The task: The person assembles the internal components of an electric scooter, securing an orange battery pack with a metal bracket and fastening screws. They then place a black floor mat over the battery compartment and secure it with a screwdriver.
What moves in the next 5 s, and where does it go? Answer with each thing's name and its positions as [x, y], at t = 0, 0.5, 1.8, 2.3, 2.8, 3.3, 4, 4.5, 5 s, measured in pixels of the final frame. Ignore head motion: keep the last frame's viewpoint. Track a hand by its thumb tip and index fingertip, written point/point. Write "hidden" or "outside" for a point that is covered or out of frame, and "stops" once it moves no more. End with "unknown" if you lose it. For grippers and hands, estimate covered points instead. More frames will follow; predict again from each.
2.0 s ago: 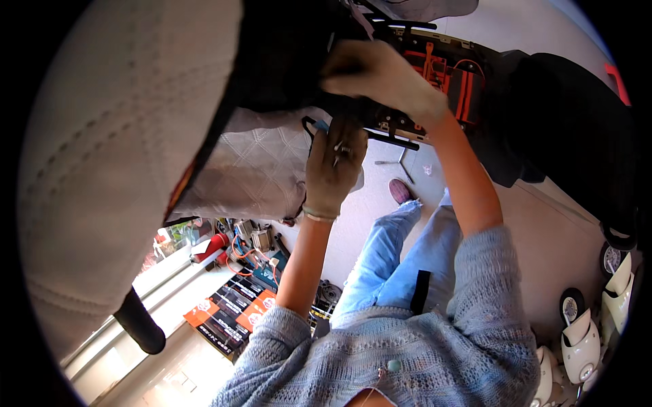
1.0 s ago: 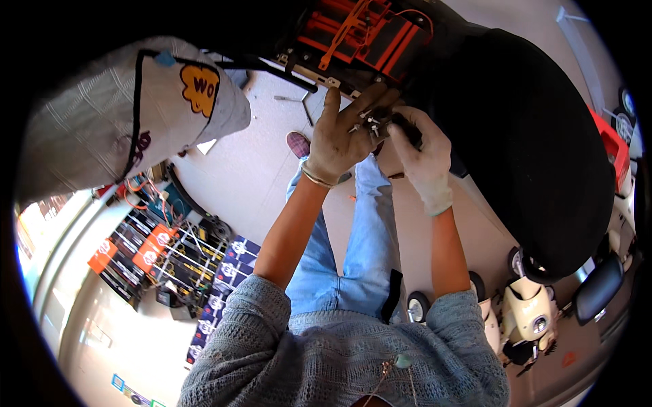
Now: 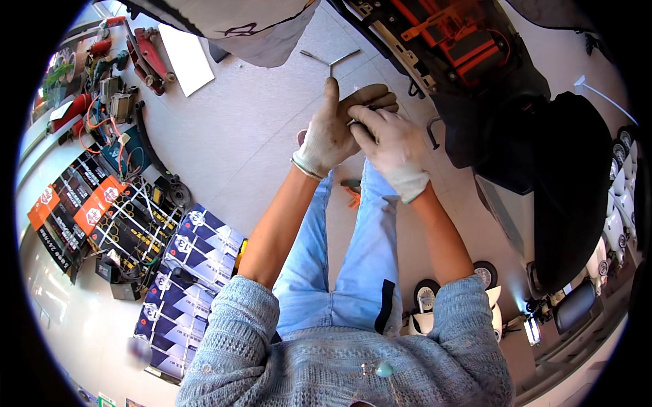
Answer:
orange metal bracket: [436, 19] [436, 19] [449, 11] [427, 23] [435, 21] [427, 20] stops
small silver bolt: hidden [388, 96] hidden outside outside outside outside hidden hidden
left hand: [325, 79]/[384, 89] [361, 80]/[378, 88] [456, 9]/outside [472, 1]/outside stops
right hand: [354, 126]/[354, 107] [388, 100]/[391, 91] outside outside outside outside outside stops

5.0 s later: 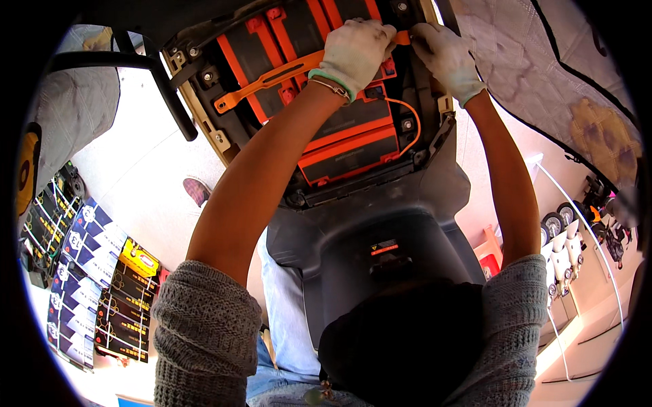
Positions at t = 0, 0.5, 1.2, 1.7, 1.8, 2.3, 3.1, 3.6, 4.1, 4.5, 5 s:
orange metal bracket: [304, 64] [302, 65] [304, 64] [303, 64] [304, 66] [317, 63] [299, 68] stops
Y-shaped socket wrench: hidden hidden hidden hidden hidden hidden [191, 98] [191, 98] [191, 98] [200, 90] [151, 187]
handful of screws and small fasteners: hidden hidden hidden hidden hidden hidden [185, 201] [158, 219] [174, 189] [184, 174] [193, 160]
left hand: [391, 44]/[386, 34] [394, 43]/[387, 31] [392, 41]/[388, 33] [392, 42]/[388, 33] [391, 42]/[389, 33] [396, 41]/[393, 31] [157, 184]/[191, 157] [142, 205]/[161, 182] [203, 169]/[205, 163] [204, 153]/[205, 145] [159, 179]/[172, 168]
right hand: [415, 39]/[415, 29] [413, 40]/[416, 32] [415, 38]/[414, 27] [415, 40]/[416, 28] [415, 40]/[416, 28] [422, 39]/[420, 26] [198, 192]/[196, 181] [174, 220]/[177, 208] [201, 148]/[208, 146] [199, 109]/[215, 103] [177, 198]/[183, 194]

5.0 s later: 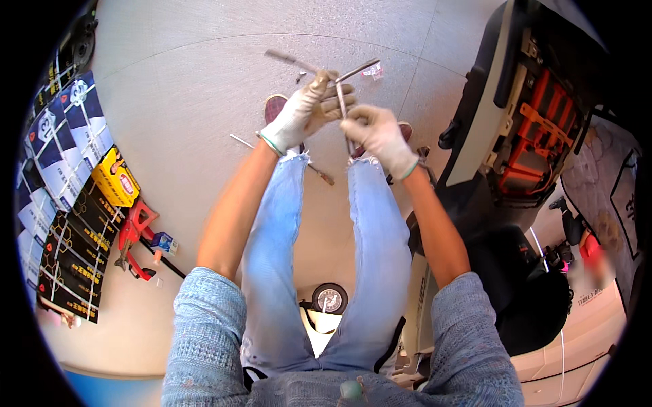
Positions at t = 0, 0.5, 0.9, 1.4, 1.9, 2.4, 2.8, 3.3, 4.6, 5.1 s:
Y-shaped socket wrench: [335, 79] [329, 158] [315, 161] [276, 157] [253, 152] [318, 217] [380, 297] [399, 313] [241, 206] [468, 174]
green-handled screwdriver: [248, 144] [248, 144] [248, 144] [263, 155] [278, 164] [337, 222] outside outside hidden hidden
small silver bolt: hidden [369, 171] [331, 161] hidden hidden hidden hidden hidden hidden hidden
left hand: [322, 77]/[332, 75] [337, 141]/[343, 141] [325, 145]/[334, 147] [270, 159]/[277, 128] [237, 161]/[239, 129] [298, 198]/[311, 177] [384, 258]/[389, 251] [418, 276]/[424, 261] [341, 182]/[328, 156] [497, 164]/[490, 141]
right hand: [345, 120]/[345, 118] [365, 170]/[371, 144] [328, 159]/[341, 120] [355, 158]/[356, 151] [285, 170]/[279, 172] [339, 217]/[334, 214] [417, 353]/[420, 331] [434, 365]/[436, 341] outside/[485, 389] [561, 350]/[571, 326]

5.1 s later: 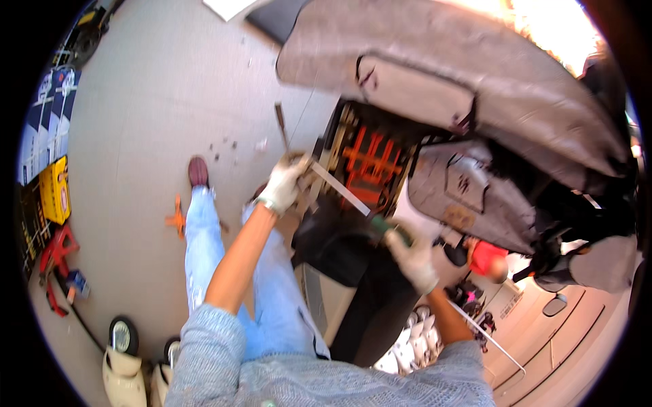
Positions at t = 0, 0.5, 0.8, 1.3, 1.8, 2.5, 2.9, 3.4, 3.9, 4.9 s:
Y-shaped socket wrench: [289, 158] [333, 160] [331, 159] [337, 156] [329, 158] [377, 163] [375, 163] [370, 160] [366, 162] [212, 174]
green-handled screwdriver: [369, 214] [382, 195] [375, 186] [375, 184] [376, 171] [394, 160] [388, 163] [383, 163] [385, 161] [277, 171]
left hand: [306, 159]/[306, 154] [343, 158]/[340, 156] [341, 153]/[339, 149] [344, 153]/[342, 147] [334, 152]/[333, 150] [385, 156]/[387, 170] [381, 155]/[384, 164] [377, 150]/[381, 159] [374, 152]/[376, 162] [209, 156]/[224, 167]
right hand: [388, 234]/[388, 223] [396, 210]/[396, 203] [390, 198]/[390, 196] [391, 194]/[386, 195] [390, 176]/[390, 177] [397, 151]/[394, 156] [388, 165]/[390, 168] [386, 163]/[389, 159] [387, 168]/[391, 161] [287, 183]/[291, 181]

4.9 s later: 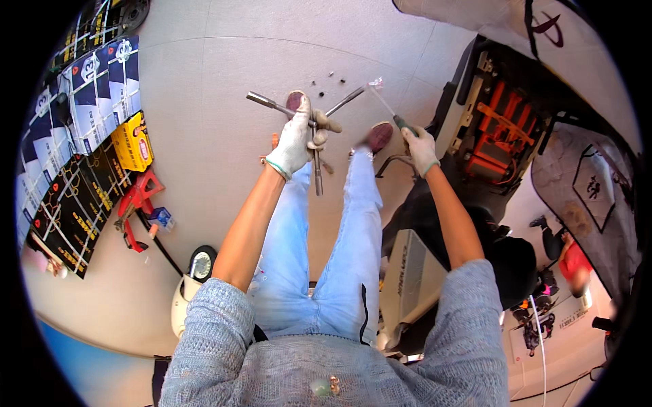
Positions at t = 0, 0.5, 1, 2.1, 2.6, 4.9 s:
Y-shaped socket wrench: [314, 121] [354, 139] [468, 193] [501, 129] [500, 131] [515, 127]
green-handled screwdriver: [395, 116] [374, 98] stops
left hand: [309, 99]/[331, 113] [354, 114]/[373, 133] [475, 181]/[473, 203] [454, 170]/[444, 171] [454, 169]/[447, 172] [517, 128]/[513, 122]
right hand: [408, 134]/[412, 131] [401, 167]/[395, 161] [478, 185]/[454, 181] [506, 126]/[507, 130] [504, 126]/[503, 125] [515, 131]/[527, 119]

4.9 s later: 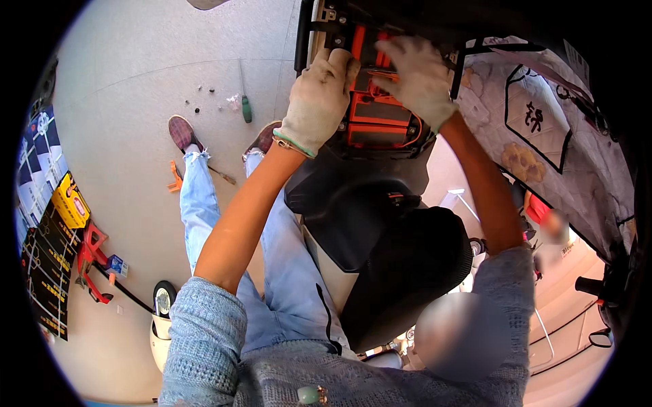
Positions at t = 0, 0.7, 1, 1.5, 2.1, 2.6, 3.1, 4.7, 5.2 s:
Y-shaped socket wrench: [365, 69] [392, 73] [370, 74] [361, 63] [403, 83] [460, 103] [467, 100] [472, 102] [461, 103]
left hand: [356, 67]/[347, 62] [404, 98]/[404, 68] [359, 99]/[353, 93] outside/[359, 0] [425, 22]/[414, 18] [355, 107]/[347, 106] [365, 112]/[358, 112] [469, 126]/[461, 120] [470, 117]/[458, 103]
right hand: [375, 74]/[392, 54] [354, 75]/[361, 71] [372, 82]/[382, 69] [355, 68]/[361, 79] [387, 82]/[385, 96] [456, 103]/[459, 110] [464, 100]/[462, 98] [478, 106]/[480, 99] [454, 102]/[450, 103]

